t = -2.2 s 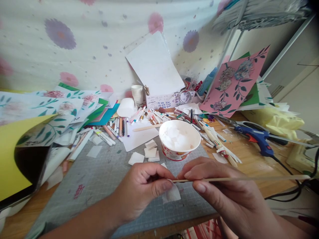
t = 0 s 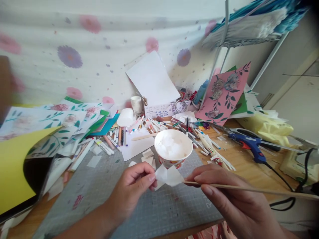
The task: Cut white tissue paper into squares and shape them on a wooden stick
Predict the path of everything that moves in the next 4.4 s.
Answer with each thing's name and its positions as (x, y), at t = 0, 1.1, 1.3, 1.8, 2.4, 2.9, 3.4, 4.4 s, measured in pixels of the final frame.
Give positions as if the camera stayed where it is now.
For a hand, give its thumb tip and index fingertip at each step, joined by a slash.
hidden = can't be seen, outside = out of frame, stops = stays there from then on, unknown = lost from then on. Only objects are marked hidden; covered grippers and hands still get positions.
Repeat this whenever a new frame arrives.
long wooden stick: (250, 190) (247, 185) (238, 190) (260, 202) (238, 195) (247, 194) (239, 193) (236, 181)
white tissue paper square: (168, 177) (191, 193) (190, 194) (188, 198) (187, 198) (185, 194) (189, 199) (195, 199)
left hand: (156, 174)/(155, 184) (185, 192)/(185, 203) (184, 195)/(185, 205) (194, 210)/(185, 187) (184, 199)/(186, 196) (186, 192)/(175, 196) (181, 192)/(182, 200) (186, 202)/(186, 192)
right hand: (202, 186)/(191, 183) (218, 192)/(215, 197) (210, 198)/(206, 204) (215, 204)/(211, 205) (205, 200)/(200, 204) (210, 194)/(202, 192) (204, 195)/(197, 196) (209, 187)/(204, 189)

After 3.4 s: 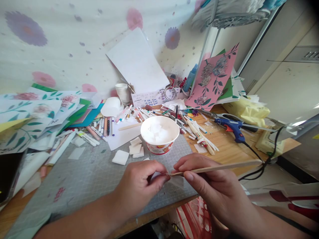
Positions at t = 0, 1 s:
long wooden stick: (215, 168) (214, 157)
left hand: (165, 174)/(166, 181) (168, 182)/(169, 173)
right hand: (184, 174)/(177, 175) (189, 166)/(184, 168)

